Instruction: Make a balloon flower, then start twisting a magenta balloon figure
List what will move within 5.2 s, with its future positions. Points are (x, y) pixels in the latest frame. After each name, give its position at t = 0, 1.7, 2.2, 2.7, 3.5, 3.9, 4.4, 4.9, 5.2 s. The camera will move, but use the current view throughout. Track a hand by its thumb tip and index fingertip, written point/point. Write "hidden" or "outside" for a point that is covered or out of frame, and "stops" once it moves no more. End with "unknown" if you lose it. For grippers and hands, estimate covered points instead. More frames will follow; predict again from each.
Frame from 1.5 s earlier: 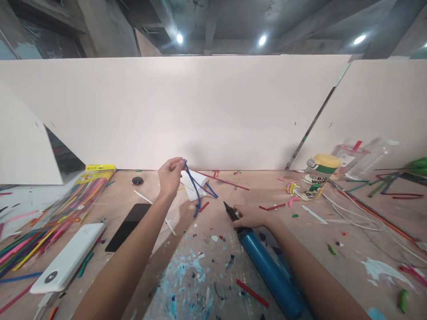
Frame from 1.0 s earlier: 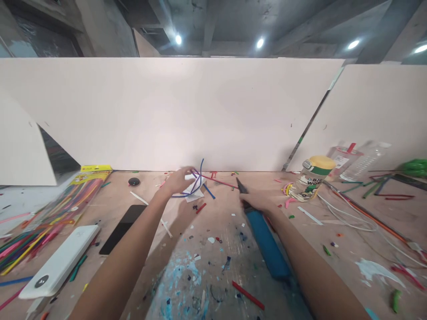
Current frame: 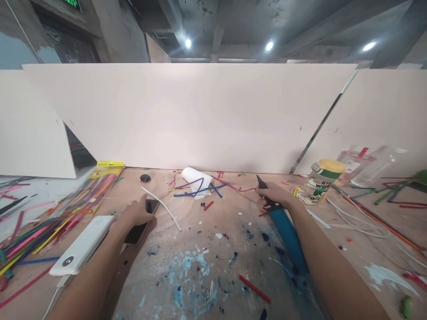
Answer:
blue balloon hand pump: (284, 228) (277, 223) stops
black smartphone: (141, 221) (211, 184) (212, 186) (212, 187) (213, 189) stops
left hand: (153, 216)/(147, 197) (200, 182)/(215, 182) (201, 183)/(216, 183) (201, 186)/(218, 184) stops
right hand: (256, 193)/(260, 194) (213, 207)/(218, 186) (213, 209)/(219, 190) (221, 192)/(217, 191) (215, 207)/(219, 186) (216, 211)/(220, 184) (213, 210)/(222, 182) (220, 200)/(231, 169) (221, 200)/(226, 174)

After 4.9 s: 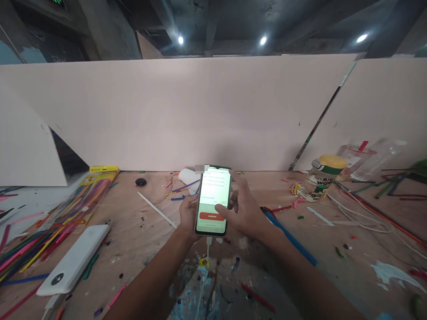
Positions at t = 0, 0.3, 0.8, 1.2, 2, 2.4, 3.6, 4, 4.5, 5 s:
right hand: (218, 205)/(229, 171) (220, 205)/(223, 176) (225, 200)/(221, 185) (225, 198)/(221, 185) (223, 201)/(221, 184) (222, 200)/(222, 181) (223, 200)/(221, 182) (223, 201)/(220, 185) (225, 200)/(225, 190) (224, 202)/(229, 191)

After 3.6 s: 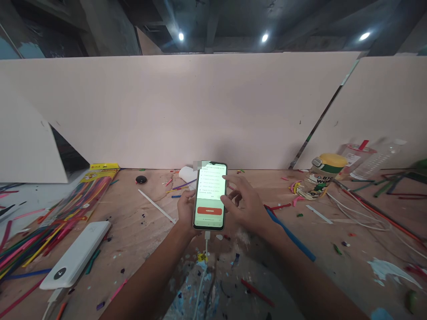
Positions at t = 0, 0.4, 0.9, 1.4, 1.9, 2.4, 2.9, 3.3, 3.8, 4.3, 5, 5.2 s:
blue balloon hand pump: (280, 225) (280, 225) (280, 225) (280, 225) (281, 234) (282, 242) (278, 241) (277, 236) (277, 236) (281, 260) (262, 257) (252, 255)
black smartphone: (211, 196) (211, 196) (210, 195) (211, 196) (203, 198) (155, 225) (152, 241) (148, 240) (146, 245) (140, 241) (143, 234) (141, 232)
left hand: (197, 190)/(214, 183) (198, 190)/(214, 184) (197, 190)/(213, 187) (198, 191)/(215, 187) (191, 192)/(209, 184) (145, 210)/(172, 211) (149, 221)/(172, 218) (145, 221)/(168, 218) (152, 221)/(165, 225) (150, 225)/(145, 212) (148, 234)/(140, 209) (144, 235)/(135, 211)
right hand: (224, 197)/(221, 180) (224, 198)/(220, 182) (225, 198)/(226, 187) (224, 199)/(230, 188) (237, 189)/(243, 190) (254, 200)/(254, 204) (271, 212)/(264, 217) (269, 215)/(269, 199) (261, 229)/(263, 211) (271, 255)/(268, 231) unknown

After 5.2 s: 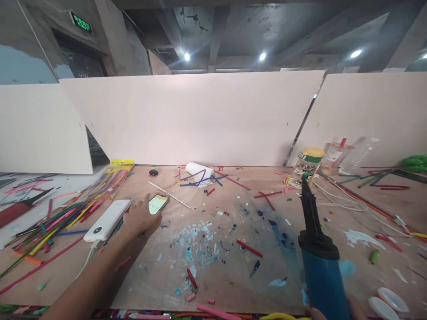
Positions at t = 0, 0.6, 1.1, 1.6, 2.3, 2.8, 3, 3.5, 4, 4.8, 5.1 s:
blue balloon hand pump: (244, 218) (222, 209) (212, 198) (216, 209) (200, 229) (217, 236) (222, 238) (223, 239) (225, 230) (226, 190) (224, 195)
black smartphone: (156, 206) (143, 209) stops
long magenta balloon: (234, 180) (234, 180) (228, 176) (226, 197) (211, 217) (236, 149) (236, 154) (235, 154) (232, 148) (240, 145) (232, 147)
left hand: (158, 211)/(150, 193) (195, 192)/(193, 183) (217, 163)/(214, 169) (226, 172)/(223, 184) (198, 179)/(198, 188) (231, 182)/(233, 187) (238, 187)/(237, 198) (239, 185)/(238, 199) (236, 179)/(238, 195) (225, 153)/(226, 151) (224, 158)/(231, 156)

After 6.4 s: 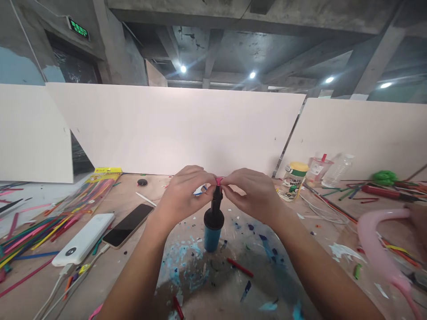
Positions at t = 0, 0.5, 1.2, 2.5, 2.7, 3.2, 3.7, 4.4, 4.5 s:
blue balloon hand pump: (213, 227) (212, 226) (210, 223) (205, 222) (205, 221) (219, 235) (218, 269) (221, 247) (219, 249)
long magenta balloon: (219, 180) (224, 201) (218, 176) (213, 148) (214, 155) (186, 182) (182, 182) (188, 189) (187, 190)
left hand: (212, 186)/(219, 186) (216, 190)/(218, 190) (218, 178)/(214, 182) (210, 172)/(216, 179) (211, 170)/(215, 180) (195, 171)/(198, 177) (194, 178)/(194, 182) (201, 181)/(201, 187) (200, 179)/(200, 185)
right hand: (225, 188)/(218, 188) (225, 188)/(226, 197) (223, 181)/(228, 190) (213, 160)/(210, 163) (211, 164)/(210, 166) (213, 210)/(206, 235) (219, 241)/(208, 278) (214, 214)/(203, 241) (213, 214)/(201, 241)

